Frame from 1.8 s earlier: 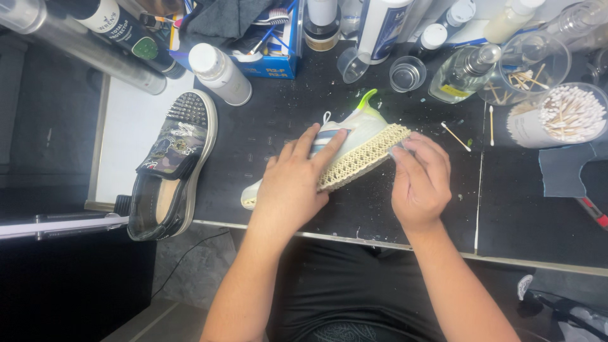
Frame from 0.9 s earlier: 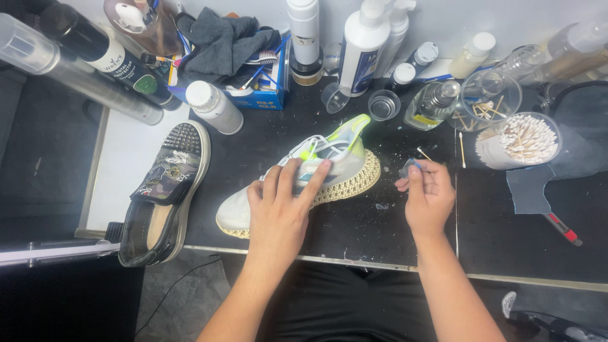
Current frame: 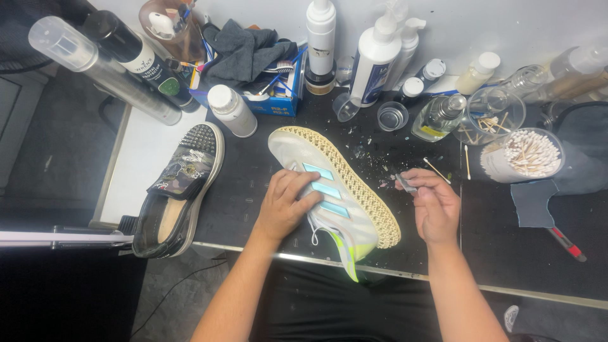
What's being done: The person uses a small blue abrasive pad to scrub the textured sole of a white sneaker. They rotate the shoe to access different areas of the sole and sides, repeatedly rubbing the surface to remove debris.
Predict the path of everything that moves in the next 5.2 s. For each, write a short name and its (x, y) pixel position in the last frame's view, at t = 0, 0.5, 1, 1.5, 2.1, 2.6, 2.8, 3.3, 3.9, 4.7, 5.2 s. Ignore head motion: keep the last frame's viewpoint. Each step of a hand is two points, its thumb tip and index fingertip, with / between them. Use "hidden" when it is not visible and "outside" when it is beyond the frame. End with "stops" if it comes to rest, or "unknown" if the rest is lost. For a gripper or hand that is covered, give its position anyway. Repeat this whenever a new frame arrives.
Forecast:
white sneaker with lattice sole: (334, 193) (329, 189) (338, 189) (335, 187) (339, 189) (336, 187) (336, 187) (341, 184) (318, 181) (319, 182) (320, 194)
small blue abrasive pad: (405, 182) (389, 211) (378, 211) (384, 221) (390, 232) (391, 241) (385, 227) (408, 222) (423, 214) (397, 182) (393, 177)
left hand: (315, 200)/(320, 194) (346, 228)/(317, 169) (376, 245)/(342, 160) (378, 240)/(314, 153) (380, 243)/(348, 158) (378, 239)/(343, 157) (376, 240)/(345, 162) (369, 200)/(314, 138) (301, 216)/(338, 166) (305, 205)/(342, 168) (336, 216)/(349, 169)
right hand: (416, 191)/(411, 186) (394, 224)/(392, 205) (378, 212)/(376, 205) (369, 195)/(369, 192) (390, 237)/(390, 236) (391, 244)/(390, 243) (388, 230)/(387, 230) (410, 224)/(413, 219) (424, 221)/(428, 212) (396, 192)/(400, 182) (395, 182)/(397, 175)

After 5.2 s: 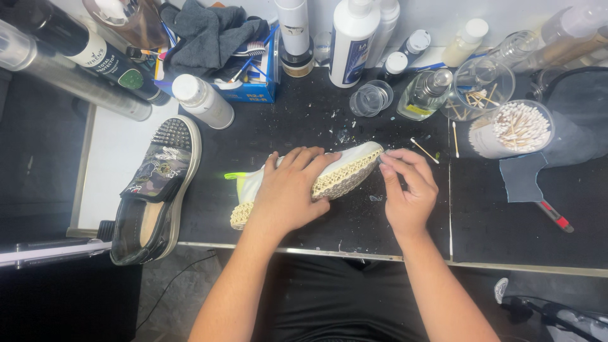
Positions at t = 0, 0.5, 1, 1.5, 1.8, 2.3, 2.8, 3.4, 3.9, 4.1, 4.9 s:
small blue abrasive pad: (382, 159) (381, 153) (372, 154) (380, 151) (382, 150) (377, 144) (376, 143) (373, 147) (444, 178) (450, 174) (450, 174)
left hand: (324, 204)/(334, 154) (325, 206)/(336, 155) (324, 206)/(336, 154) (324, 207)/(337, 155) (327, 206)/(335, 156) (358, 178)/(353, 146) (358, 174)/(353, 145) (357, 179)/(353, 143) (325, 206)/(317, 153) (318, 222)/(291, 159) (299, 181)/(281, 162)
right hand: (384, 165)/(386, 156) (381, 159)/(383, 153) (374, 161)/(375, 160) (379, 160)/(378, 157) (378, 159)/(379, 156) (375, 157)/(375, 153) (375, 154)/(373, 151) (377, 158)/(376, 153) (454, 177)/(456, 170) (456, 176)/(466, 160) (360, 255)/(366, 179)

